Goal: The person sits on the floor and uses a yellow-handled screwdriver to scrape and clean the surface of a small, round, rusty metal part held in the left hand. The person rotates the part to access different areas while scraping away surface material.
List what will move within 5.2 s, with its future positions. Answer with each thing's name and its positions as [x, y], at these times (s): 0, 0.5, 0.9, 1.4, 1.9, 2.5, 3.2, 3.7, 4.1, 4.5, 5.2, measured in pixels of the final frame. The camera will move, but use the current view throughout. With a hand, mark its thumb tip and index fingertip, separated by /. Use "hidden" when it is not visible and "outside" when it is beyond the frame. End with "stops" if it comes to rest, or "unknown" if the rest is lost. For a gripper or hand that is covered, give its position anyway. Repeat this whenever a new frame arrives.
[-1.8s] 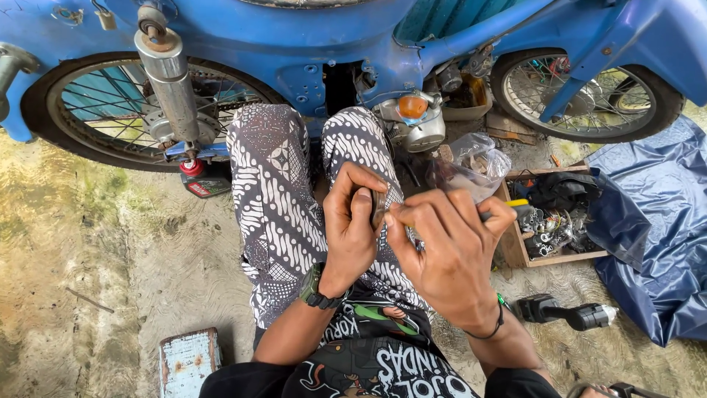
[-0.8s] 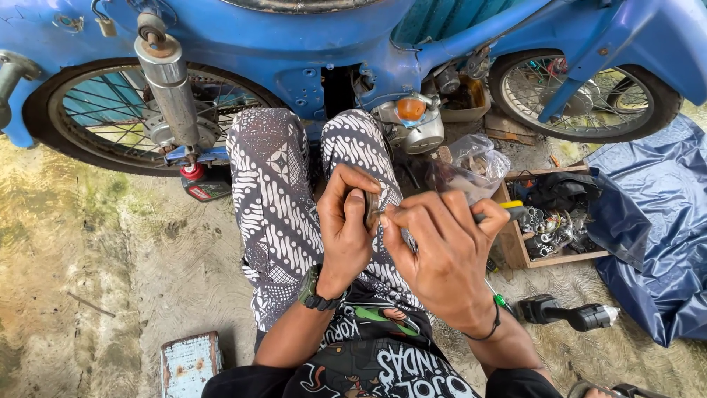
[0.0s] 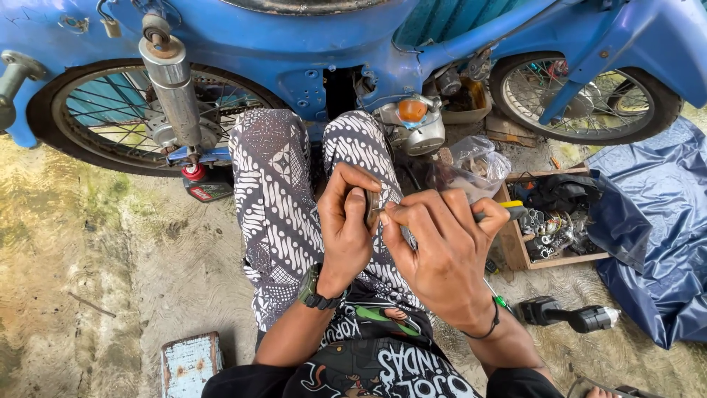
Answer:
small round rusty metal part: [372, 209] [373, 212] [376, 218] [379, 220] [376, 213] [364, 199] [371, 194] [373, 206] [384, 214] [385, 232] [388, 236]
yellow-handled utility knife: [452, 210] [456, 208] [459, 205] [451, 209] [419, 226] [403, 224] [411, 187] [422, 206] [434, 208] [459, 192] [469, 203]
left hand: [359, 186]/[376, 191] [360, 185]/[377, 197] [365, 193]/[380, 201] [370, 205]/[377, 191] [370, 201]/[371, 180] [342, 177]/[357, 178] [386, 201]/[391, 174] [398, 203]/[389, 189] [407, 219]/[395, 194] [412, 224]/[401, 220] [418, 228]/[404, 229]
right hand: [387, 206]/[395, 222] [389, 204]/[401, 219] [391, 204]/[409, 220] [399, 211]/[410, 216] [393, 227]/[393, 210] [369, 229]/[382, 204] [395, 190]/[392, 165] [412, 215]/[398, 179] [408, 222]/[406, 201] [412, 191]/[433, 210] [419, 199]/[438, 225]

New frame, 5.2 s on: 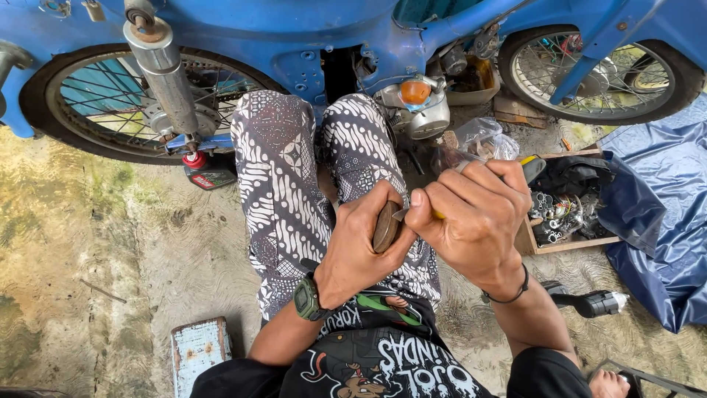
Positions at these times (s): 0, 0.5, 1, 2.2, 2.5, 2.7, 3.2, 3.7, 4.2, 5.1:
small round rusty metal part: [386, 226] [383, 220] [384, 223] [382, 221] [378, 217] [372, 210] [377, 199] [373, 207] [368, 210] [367, 210]
yellow-handled utility knife: [470, 191] [466, 192] [465, 185] [465, 186] [459, 184] [447, 186] [442, 217] [439, 221] [436, 226] [437, 228]
left hand: [416, 218]/[402, 218] [415, 206]/[398, 215] [415, 207]/[398, 219] [413, 205]/[397, 222] [405, 202]/[394, 214] [398, 200]/[385, 204] [395, 202]/[382, 184] [383, 225]/[386, 190] [395, 223]/[385, 193] [392, 230]/[383, 192]
right hand: [415, 188]/[437, 214] [406, 201]/[428, 220] [409, 191]/[431, 210] [403, 198]/[420, 213] [393, 198]/[419, 216] [413, 206]/[406, 189] [399, 222]/[394, 192] [401, 230]/[390, 197] [398, 232]/[389, 199] [395, 233]/[388, 201]

